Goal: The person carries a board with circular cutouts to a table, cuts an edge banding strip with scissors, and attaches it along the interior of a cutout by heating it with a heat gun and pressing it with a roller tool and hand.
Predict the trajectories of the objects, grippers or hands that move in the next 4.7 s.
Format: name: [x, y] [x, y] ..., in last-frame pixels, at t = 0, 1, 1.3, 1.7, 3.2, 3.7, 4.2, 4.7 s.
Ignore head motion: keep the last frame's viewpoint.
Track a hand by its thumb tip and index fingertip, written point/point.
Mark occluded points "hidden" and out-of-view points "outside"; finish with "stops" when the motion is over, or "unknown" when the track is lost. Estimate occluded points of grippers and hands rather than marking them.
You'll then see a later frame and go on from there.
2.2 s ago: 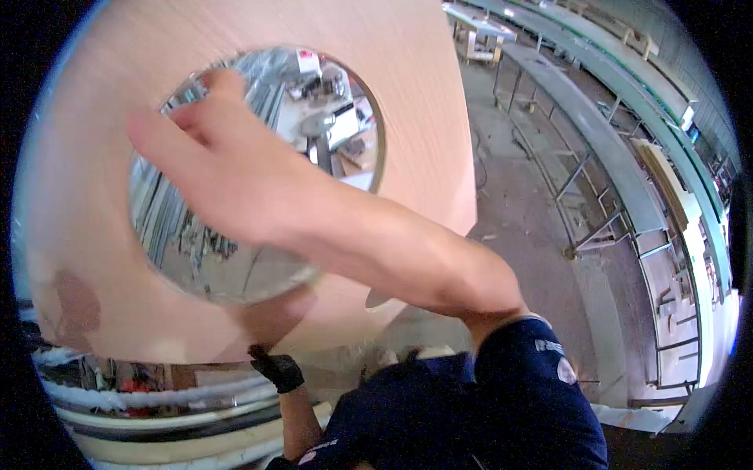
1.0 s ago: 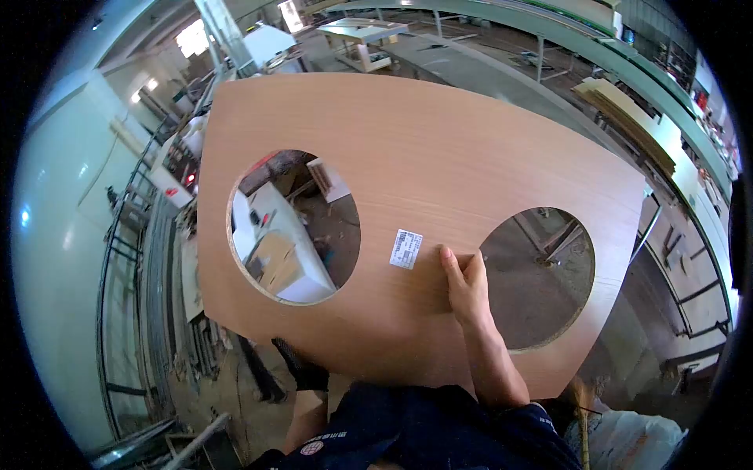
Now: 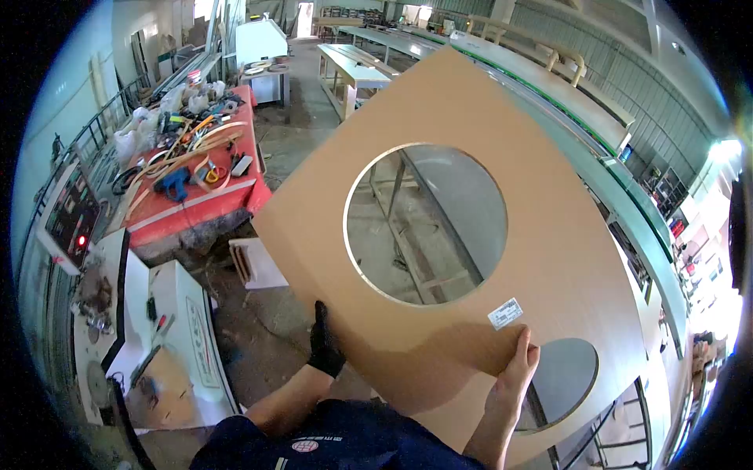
wooden board with two circular cutouts: [494, 300] [423, 114] [409, 106] [400, 93] [396, 97] [399, 98] [400, 97] [401, 92]
left hand: [318, 305]/[339, 298] [348, 122]/[353, 132] [351, 111]/[355, 118] [350, 90]/[355, 97] [360, 87]/[361, 93] [364, 88]/[364, 94] [364, 88]/[362, 94] [375, 75]/[375, 75]
right hand: [528, 332]/[520, 333] [443, 121]/[438, 128] [426, 110]/[422, 113] [415, 98]/[412, 101] [407, 102]/[404, 108] [411, 103]/[409, 111] [410, 99]/[409, 108] [400, 106]/[405, 107]

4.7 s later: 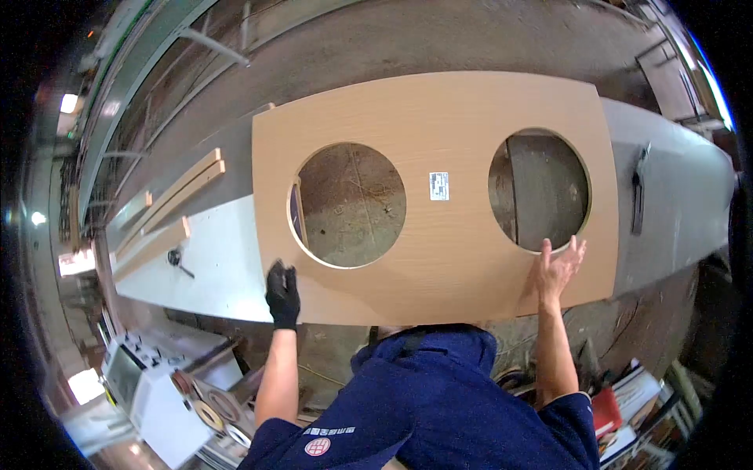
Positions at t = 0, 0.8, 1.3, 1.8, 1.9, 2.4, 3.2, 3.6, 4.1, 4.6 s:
wooden board with two circular cutouts: [433, 197] [432, 191] [434, 194] [425, 190] [426, 188] [429, 182] [427, 190] [430, 197] [450, 214] [450, 214]
left hand: [291, 271]/[280, 263] [272, 206]/[253, 198] [278, 204]/[258, 195] [275, 253]/[256, 248] [274, 253]/[255, 248] [278, 255]/[258, 246] [278, 258]/[259, 250] [278, 254]/[260, 244] [420, 304]/[421, 289] [528, 413]/[532, 404]
right hand: [549, 242]/[576, 236] [552, 246]/[578, 246] [553, 273]/[578, 282] [527, 287]/[524, 281] [520, 277]/[518, 272] [538, 288]/[542, 298] [518, 302]/[509, 296] [508, 318]/[494, 316] [504, 406]/[500, 401] outside

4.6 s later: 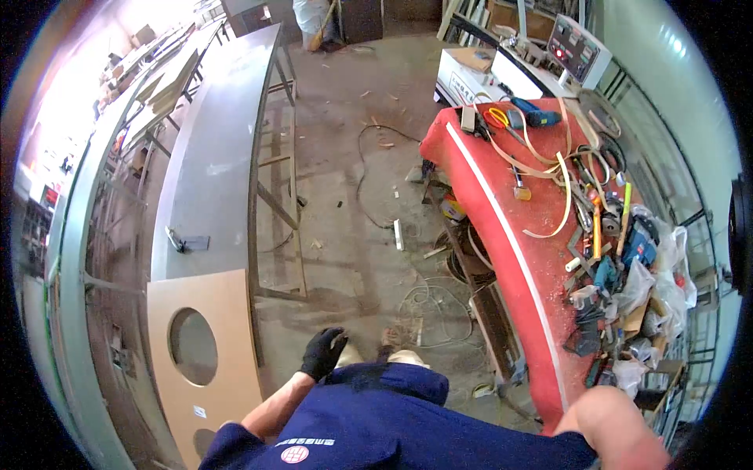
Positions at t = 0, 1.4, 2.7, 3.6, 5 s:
long beige edge banding strip: [539, 162] [543, 156] [532, 48] [208, 310] [170, 362]
left hand: [345, 340]/[341, 332] [478, 156]/[475, 161] [485, 57]/[487, 58] outside/[226, 468] outside
right hand: [529, 467]/[546, 452] [548, 150]/[560, 150] [554, 10]/[552, 4] [216, 113]/[221, 112] [182, 319]/[186, 318]

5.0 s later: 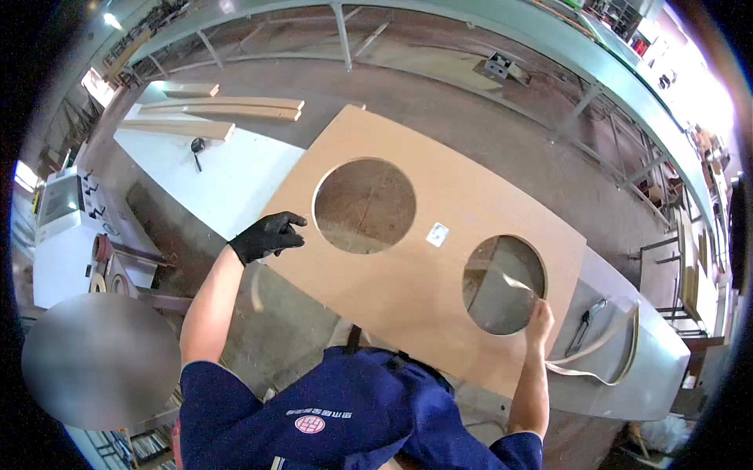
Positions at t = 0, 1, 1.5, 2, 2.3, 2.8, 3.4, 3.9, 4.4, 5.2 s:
long beige edge banding strip: [518, 284] [428, 201] [417, 202] [422, 200] [433, 204] [431, 192] [436, 199] [435, 206] [435, 217] [435, 201]
left hand: [300, 239]/[303, 230] [324, 209]/[318, 210] [313, 226]/[303, 216] [316, 231]/[301, 218] [315, 231]/[301, 221] [312, 227]/[299, 217] [303, 219]/[293, 211] [308, 229]/[297, 218] stops
right hand: [538, 300]/[535, 301] [413, 252]/[420, 243] [415, 244]/[418, 249] [398, 247]/[410, 253] [401, 313]/[410, 309] [362, 265]/[368, 262] [373, 293]/[377, 299] [346, 263]/[342, 270] [344, 253]/[345, 260] [341, 275]/[348, 285]

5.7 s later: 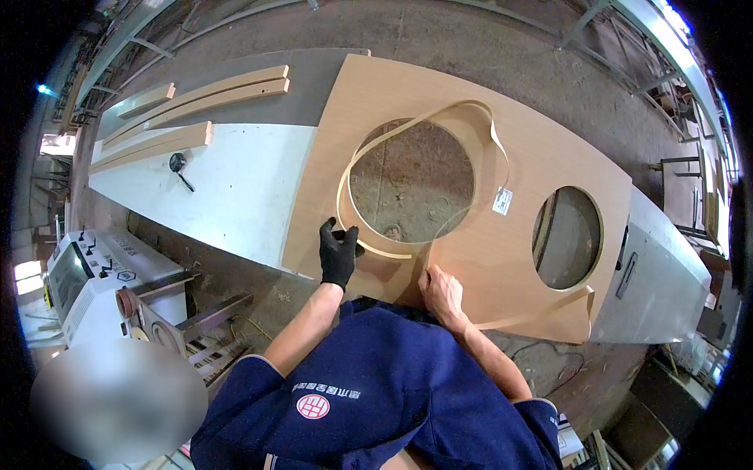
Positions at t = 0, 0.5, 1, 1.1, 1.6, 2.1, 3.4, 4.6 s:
long beige edge banding strip: [507, 170] [509, 196] [522, 196] [511, 200] [508, 219] [527, 246] [560, 251] [605, 434]
left hand: [356, 230]/[335, 220] [337, 222]/[324, 211] [232, 195]/[226, 187] [234, 198]/[224, 192] [504, 293]/[528, 266] [506, 203]/[506, 187] [433, 296]/[435, 266] [556, 290]/[561, 286]
right hand: [425, 272]/[431, 281] [472, 272]/[473, 281] [532, 290]/[520, 297] [523, 290]/[512, 298] [526, 299]/[517, 307] [552, 319]/[544, 325] [673, 358]/[665, 354] outside

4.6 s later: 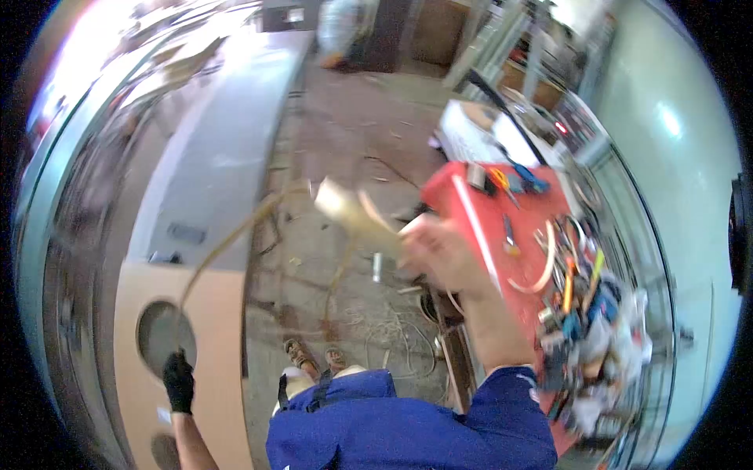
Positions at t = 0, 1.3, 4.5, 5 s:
long beige edge banding strip: [300, 190] [516, 315] hidden hidden
left hand: [184, 368]/[183, 358] [376, 238]/[388, 241] unknown
right hand: [402, 243]/[399, 245] [514, 368]/[505, 372] unknown

